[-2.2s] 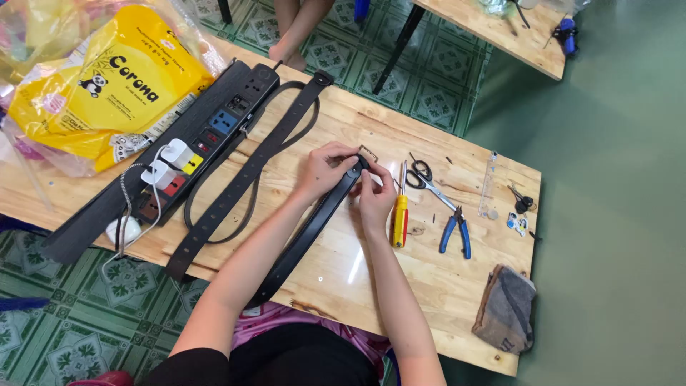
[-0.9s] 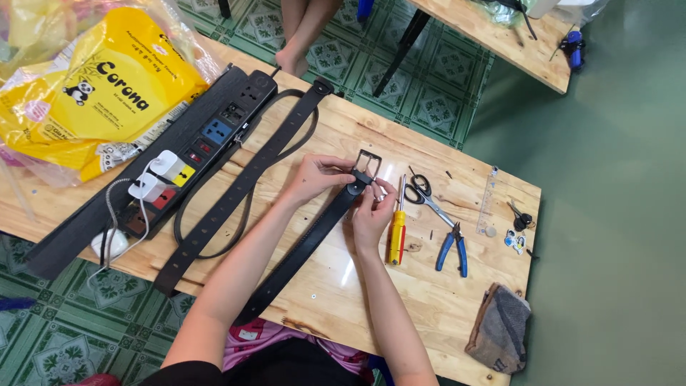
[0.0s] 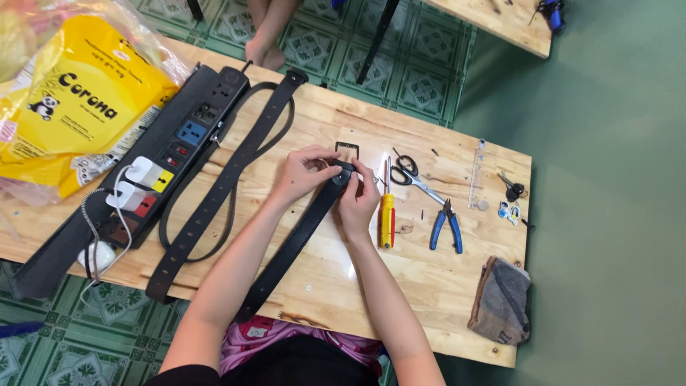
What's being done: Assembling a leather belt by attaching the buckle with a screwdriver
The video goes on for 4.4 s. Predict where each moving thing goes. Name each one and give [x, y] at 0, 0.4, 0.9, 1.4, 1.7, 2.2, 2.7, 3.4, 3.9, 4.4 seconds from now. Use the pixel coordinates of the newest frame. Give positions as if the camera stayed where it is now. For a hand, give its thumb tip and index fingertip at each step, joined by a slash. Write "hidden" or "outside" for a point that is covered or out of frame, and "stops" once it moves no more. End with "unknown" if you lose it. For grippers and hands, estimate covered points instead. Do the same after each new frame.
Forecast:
black belt with silver buckle: [303, 231] [301, 232] [296, 231] [343, 146] [346, 148] [347, 148] [308, 214] [299, 236] [297, 243] [298, 237]
left hand: [341, 171]/[340, 153] [341, 172]/[339, 156] [347, 169]/[342, 160] [360, 149]/[338, 153] [352, 155]/[337, 155] [343, 157]/[340, 153] [349, 169]/[343, 156] [336, 187]/[344, 156] [339, 191]/[356, 165] [336, 186]/[345, 156]
right hand: [357, 172]/[354, 158] [353, 174]/[350, 160] [349, 178]/[349, 167] [322, 179]/[329, 177] [319, 177]/[332, 174] [324, 180]/[332, 177] [392, 201]/[395, 204] [392, 206]/[393, 209] [375, 221]/[380, 214] [383, 229]/[390, 216]

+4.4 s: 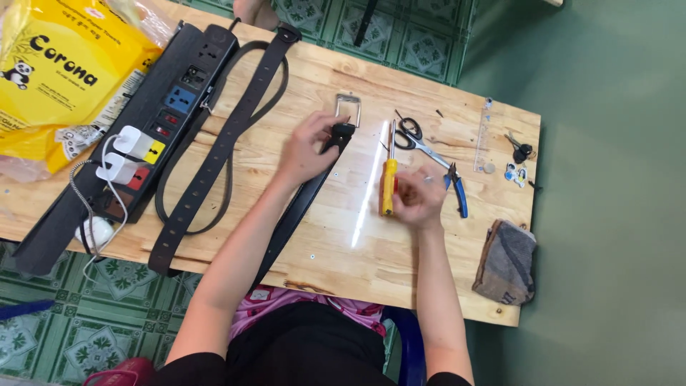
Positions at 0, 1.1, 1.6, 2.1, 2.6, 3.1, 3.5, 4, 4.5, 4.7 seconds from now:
black belt with silver buckle: [299, 204] [310, 217] [316, 215] [318, 220] [316, 224] [316, 225] [321, 225] [318, 234] [322, 233] [325, 230]
left hand: [336, 149]/[345, 116] [364, 162]/[369, 149] [370, 160]/[377, 147] [373, 167]/[382, 161] [369, 179]/[375, 168] [370, 174]/[375, 169] [381, 181]/[380, 159] [382, 181]/[383, 152] [380, 177]/[386, 159] [380, 173]/[386, 161]
right hand: [387, 192]/[394, 179] [377, 187]/[387, 164] [407, 179]/[405, 156] [418, 187]/[411, 161] [399, 200]/[401, 167] [395, 204]/[389, 189] [398, 191]/[392, 175] [395, 180]/[386, 170] [388, 176]/[385, 167] [385, 172]/[384, 166]

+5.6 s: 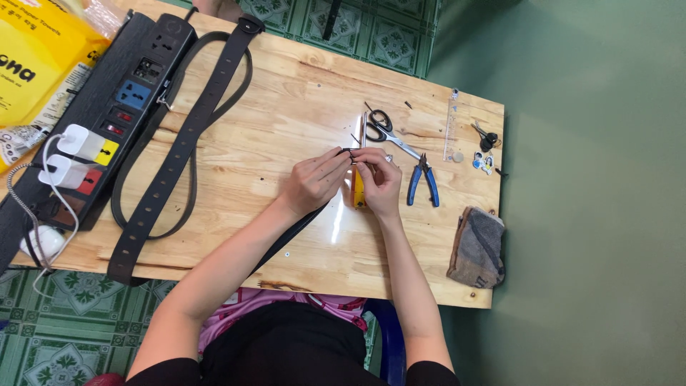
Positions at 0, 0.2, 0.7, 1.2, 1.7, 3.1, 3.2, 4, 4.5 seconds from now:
black belt with silver buckle: [298, 226] [340, 157] [293, 228] [297, 223] [296, 223] [294, 222] [294, 222] [300, 220] [303, 217]
left hand: [347, 167]/[354, 161] [362, 184]/[369, 180] [351, 177]/[355, 151] [355, 174]/[350, 144] [353, 174]/[350, 144] [350, 174]/[345, 142] [349, 172]/[343, 143] [347, 162]/[349, 152] [349, 168]/[349, 150]
right hand: [357, 161]/[355, 159] [351, 160]/[350, 158] [356, 162]/[359, 159] [359, 163]/[364, 155] [364, 165]/[362, 154] [345, 172]/[359, 150] [343, 173]/[361, 149] [365, 168]/[358, 158] [378, 161]/[381, 144]

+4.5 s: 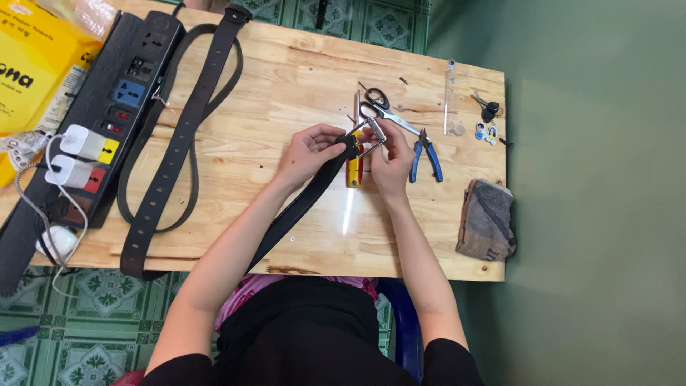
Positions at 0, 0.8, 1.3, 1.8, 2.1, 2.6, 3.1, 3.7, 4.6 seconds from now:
right hand: [375, 138]/[376, 119] [373, 134]/[385, 118] [359, 139]/[367, 124] [363, 142]/[367, 118] [366, 139]/[368, 121] [361, 139]/[369, 116] [365, 150]/[359, 126] [367, 148]/[374, 120] [377, 135]/[390, 118]

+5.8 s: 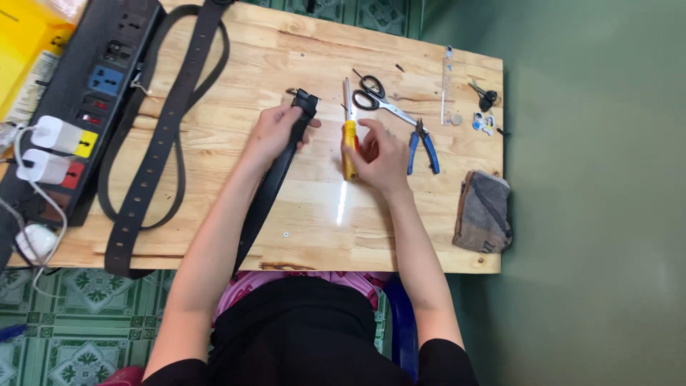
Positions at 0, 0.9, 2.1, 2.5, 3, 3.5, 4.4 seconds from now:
black belt with silver buckle: [270, 184] [265, 183] [265, 181] [265, 187] [278, 186] [262, 209] [262, 209]
yellow and red screwdriver: [349, 137] [339, 142] [339, 142] [337, 141] [357, 132] [319, 160] [311, 167]
left hand: [303, 108]/[314, 119] [279, 88]/[292, 109] [287, 94]/[289, 98] [281, 97]/[288, 116] [291, 120]/[291, 116] [270, 202]/[268, 189] [136, 253]/[105, 249]
right hand: [343, 146]/[358, 122] [351, 160]/[340, 138] [348, 163]/[336, 139] [345, 162]/[341, 140] [354, 155]/[356, 130] [309, 172]/[296, 157] [305, 173]/[301, 171]

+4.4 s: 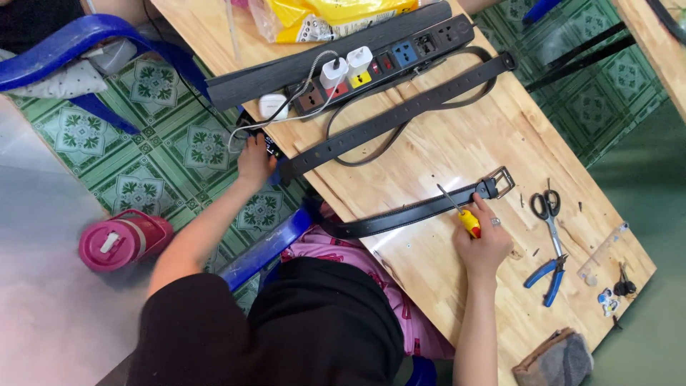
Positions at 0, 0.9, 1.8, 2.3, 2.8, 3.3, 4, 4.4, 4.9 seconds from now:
black belt with silver buckle: [413, 214] [413, 214] [413, 214] [413, 214] [413, 214] [413, 214] [413, 214] [413, 214] [394, 220]
yellow and red screwdriver: [464, 216] [466, 215] [467, 217] [467, 217] [463, 211] [463, 213] [468, 220] [508, 224] [533, 224]
left hand: [273, 158]/[260, 138] [282, 174]/[255, 146] [277, 170]/[259, 144] [285, 160]/[260, 133] [286, 141]/[268, 122] [311, 115]/[308, 94] [272, 172]/[274, 148] [297, 223]/[283, 223] [479, 217]/[484, 186]
right hand: [464, 218]/[466, 214] [463, 216]/[464, 211] [465, 217]/[466, 213] [466, 218]/[466, 213] [464, 213]/[462, 209] [465, 220]/[468, 214] [466, 223]/[472, 219] [498, 222]/[505, 223] [513, 232]/[542, 226]

